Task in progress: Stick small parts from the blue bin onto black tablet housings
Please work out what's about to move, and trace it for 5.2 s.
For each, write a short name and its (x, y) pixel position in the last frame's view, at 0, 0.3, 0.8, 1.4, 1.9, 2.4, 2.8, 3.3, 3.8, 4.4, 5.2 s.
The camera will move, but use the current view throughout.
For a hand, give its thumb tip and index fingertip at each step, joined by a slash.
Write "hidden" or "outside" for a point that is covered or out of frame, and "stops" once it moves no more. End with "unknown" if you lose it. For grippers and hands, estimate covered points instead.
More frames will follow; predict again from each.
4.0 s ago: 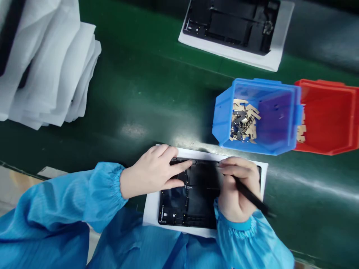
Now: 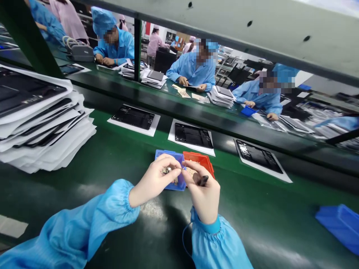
black tweezers: (203, 181) (200, 182) (210, 162) (202, 177) (200, 180) outside (189, 233) (171, 207) (169, 207) (168, 210) (167, 209)
small tan adhesive piece: (183, 167) (181, 169) (181, 171) (181, 174) (181, 176) hidden hidden hidden hidden hidden hidden
left hand: (180, 170)/(180, 170) (179, 172)/(181, 172) (179, 173)/(179, 178) (177, 172)/(178, 170) (176, 174)/(179, 177) (200, 163)/(194, 163) (165, 248)/(156, 250) (143, 201)/(139, 207) (141, 197)/(137, 203) (140, 199)/(137, 204) (137, 178)/(135, 191)
right hand: (184, 170)/(183, 163) (181, 171)/(176, 165) (203, 163)/(203, 165) (182, 175)/(181, 175) (183, 177)/(181, 180) outside (161, 232)/(176, 197) (159, 203)/(160, 198) (160, 200)/(160, 198) (158, 203)/(158, 202) (161, 204)/(159, 202)

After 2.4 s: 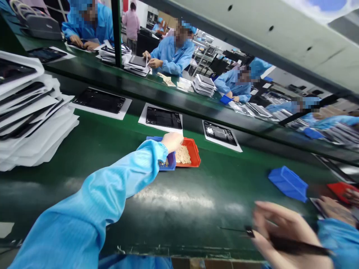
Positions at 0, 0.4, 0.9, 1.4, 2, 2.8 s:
black tweezers: (275, 241) (183, 197) (166, 183) (164, 183) stops
left hand: (189, 144)/(184, 145) (166, 210)/(157, 214) (140, 182)/(137, 188) (137, 179)/(134, 185) (137, 180)/(135, 185) (133, 163)/(131, 175)
right hand: (248, 224)/(256, 206) (160, 201)/(171, 172) (156, 181)/(156, 177) (156, 179)/(156, 178) (154, 182)/(154, 181) (157, 182)/(155, 181)

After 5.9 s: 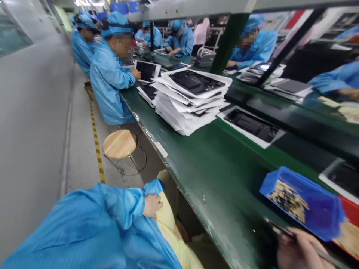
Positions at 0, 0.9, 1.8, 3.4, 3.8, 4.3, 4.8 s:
black tweezers: (303, 244) outside (323, 262) hidden outside stops
left hand: (162, 213)/(162, 207) (139, 219)/(138, 214) (214, 228)/(216, 236) (283, 240)/(287, 247) (277, 244)/(287, 249) (275, 246)/(286, 252) (274, 246)/(287, 254)
right hand: (292, 231)/(292, 230) outside (318, 254)/(311, 247) unknown

